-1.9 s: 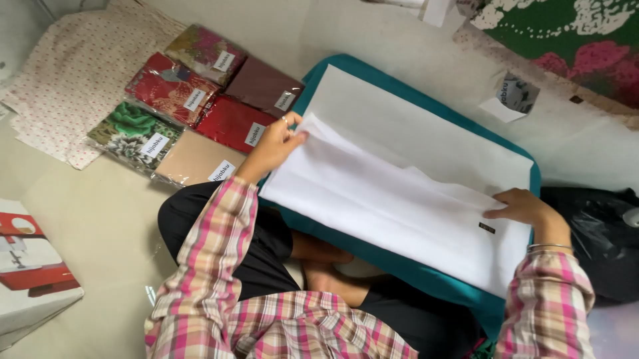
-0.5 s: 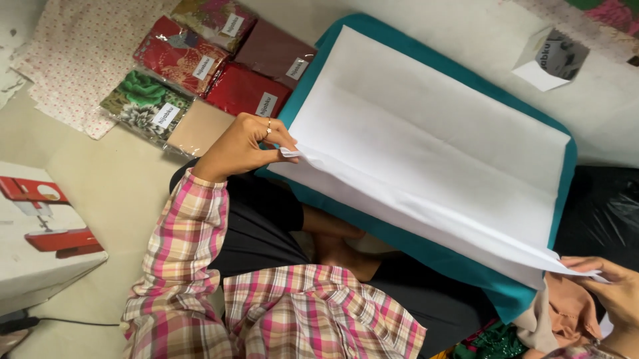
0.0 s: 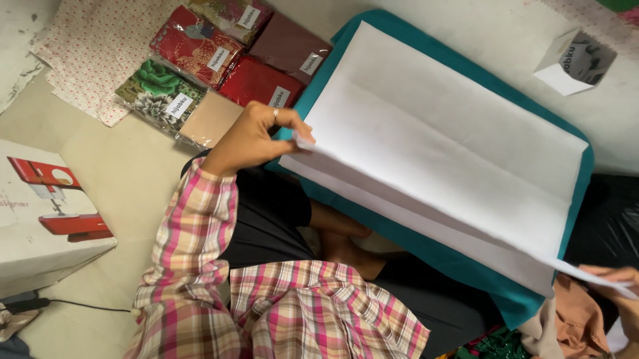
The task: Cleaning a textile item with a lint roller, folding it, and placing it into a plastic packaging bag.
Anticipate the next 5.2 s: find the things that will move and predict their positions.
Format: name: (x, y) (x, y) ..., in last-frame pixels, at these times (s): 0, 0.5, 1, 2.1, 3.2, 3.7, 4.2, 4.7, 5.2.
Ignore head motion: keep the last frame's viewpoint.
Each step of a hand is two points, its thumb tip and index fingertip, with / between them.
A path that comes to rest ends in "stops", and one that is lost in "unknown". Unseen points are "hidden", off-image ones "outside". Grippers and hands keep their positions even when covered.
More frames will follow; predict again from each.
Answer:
white cloth: (439, 160) (432, 151) (436, 150) (436, 145) (437, 134) (438, 144) (434, 162) (435, 158) (428, 183)
left hand: (309, 150)/(311, 143) (315, 107)/(301, 101) (290, 156)/(281, 139) (346, 166)/(339, 148) (462, 154)/(432, 170) (418, 84)/(428, 75) (382, 62)/(401, 41) (339, 47)/(373, 46) (309, 175)/(314, 157)
right hand: (596, 278)/(597, 280) (561, 236)/(583, 223) (542, 262)/(578, 254) (553, 230)/(568, 217) (534, 180)/(540, 169) (531, 139)/(536, 118) (525, 142)/(532, 121) (599, 178)/(590, 169) (556, 274)/(551, 266)

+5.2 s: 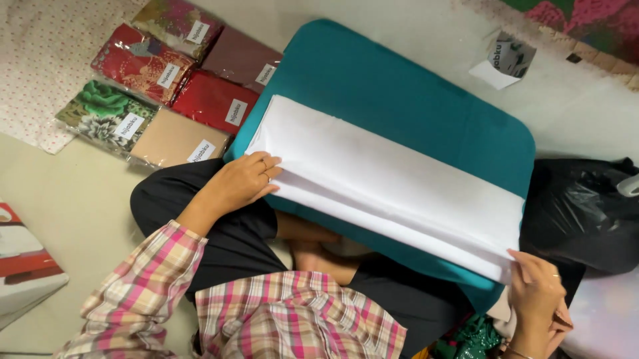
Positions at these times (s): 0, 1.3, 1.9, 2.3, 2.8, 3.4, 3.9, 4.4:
white cloth: (389, 184) (428, 213) (385, 165) (380, 165) (383, 170) (391, 167) (396, 169) (396, 169)
left hand: (275, 186)/(279, 168) (274, 103)/(274, 97) (252, 157)/(255, 157) (277, 95)/(264, 93) (287, 87)/(282, 81) (334, 131)/(322, 112) (334, 135)/(323, 106) (329, 131)/(322, 105)
right hand: (518, 259)/(512, 252) (607, 248)/(611, 247) (508, 247)/(515, 244) (499, 251)/(502, 249) (509, 253)/(511, 248) (342, 142)/(358, 120) (487, 178)/(510, 173) (321, 159)/(338, 130)

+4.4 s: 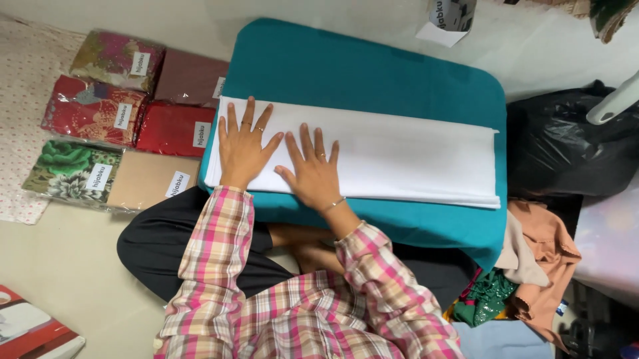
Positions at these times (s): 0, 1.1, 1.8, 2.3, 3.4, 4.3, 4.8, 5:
lint roller: (619, 100) hidden (257, 108) (263, 130) (343, 185) (429, 176) (391, 186) (465, 197)
left hand: (283, 132)/(269, 106) (257, 124)/(252, 101) (224, 126)/(220, 86) (223, 133)/(221, 87) (296, 155)/(274, 108) (293, 156)/(270, 105) stops

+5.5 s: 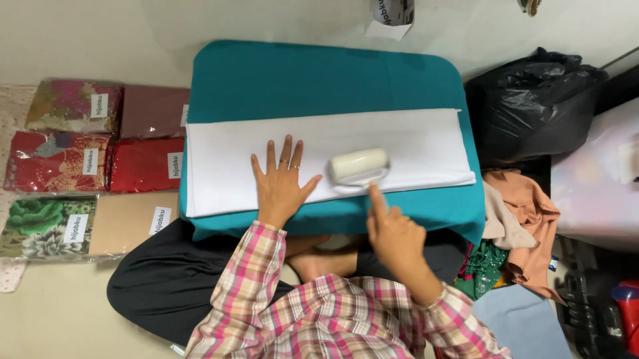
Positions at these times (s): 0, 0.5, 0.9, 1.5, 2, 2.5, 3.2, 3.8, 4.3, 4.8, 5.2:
white cloth: (327, 162) (327, 162) (327, 162) (327, 162) (327, 162) (327, 162) (347, 135) (325, 153) (331, 153) stops
lint roller: (360, 170) (440, 189) (458, 138) (518, 139) outside (553, 63) (553, 63) (553, 63) (553, 63) (567, 51) (426, 53)
left hand: (317, 174)/(300, 141) (329, 191)/(299, 141) (332, 195)/(300, 143) (330, 196)/(298, 141) (330, 193)/(298, 139) (306, 203)/(303, 170) (137, 133)/(144, 136) (261, 131)/(258, 116) (256, 141)/(245, 121) (200, 131)/(207, 107) (167, 138)/(186, 105)
right hand: (372, 212)/(372, 183) (431, 226)/(443, 202) (446, 167)/(458, 146) (521, 179)/(539, 157) (598, 3)/outside (477, 138)/(484, 118) (529, 124)/(525, 114) (349, 125)/(357, 105) (376, 138)/(391, 116) (559, 48)/(563, 62) (459, 121)/(469, 83)

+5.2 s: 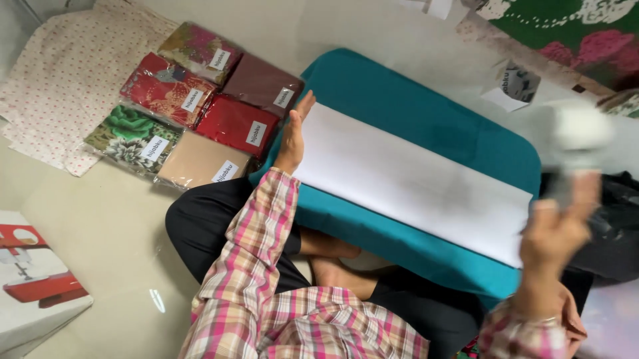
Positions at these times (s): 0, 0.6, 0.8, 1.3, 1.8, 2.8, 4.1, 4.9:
lint roller: (579, 138) (324, 108) (316, 144) (328, 125) (375, 129) (425, 208) (514, 239) (519, 225)
left hand: (291, 113)/(310, 93) (289, 114)/(305, 89) (293, 115)/(309, 91) (308, 117)/(318, 94) (335, 132)/(337, 115) (348, 154)/(336, 118) (345, 146)/(335, 120) (344, 146)/(334, 120)
right hand: (550, 205)/(576, 176) (330, 152)/(335, 123) (329, 193)/(336, 159) (333, 164)/(342, 136) (366, 169)/(378, 146) (408, 254)/(422, 227) (483, 273)/(499, 256) (506, 265)/(513, 241)

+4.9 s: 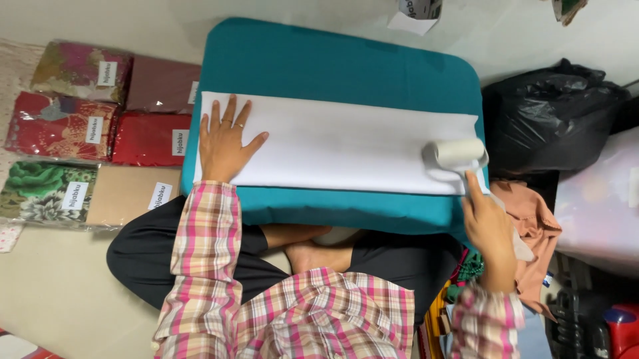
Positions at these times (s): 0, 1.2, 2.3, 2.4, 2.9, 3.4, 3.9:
lint roller: (460, 160) (367, 165) (289, 165) (329, 152) (453, 182) outside (638, 27)
left hand: (266, 131)/(249, 104) (267, 131)/(250, 104) (256, 123)/(246, 100) (265, 128)/(248, 102) (264, 132)/(246, 102) (265, 131)/(247, 101) (249, 110)/(246, 93)
right hand: (464, 199)/(466, 172) (375, 207)/(378, 176) (313, 214)/(308, 176) (348, 200)/(347, 164) (447, 222)/(459, 194) outside (578, 96)/(568, 94)

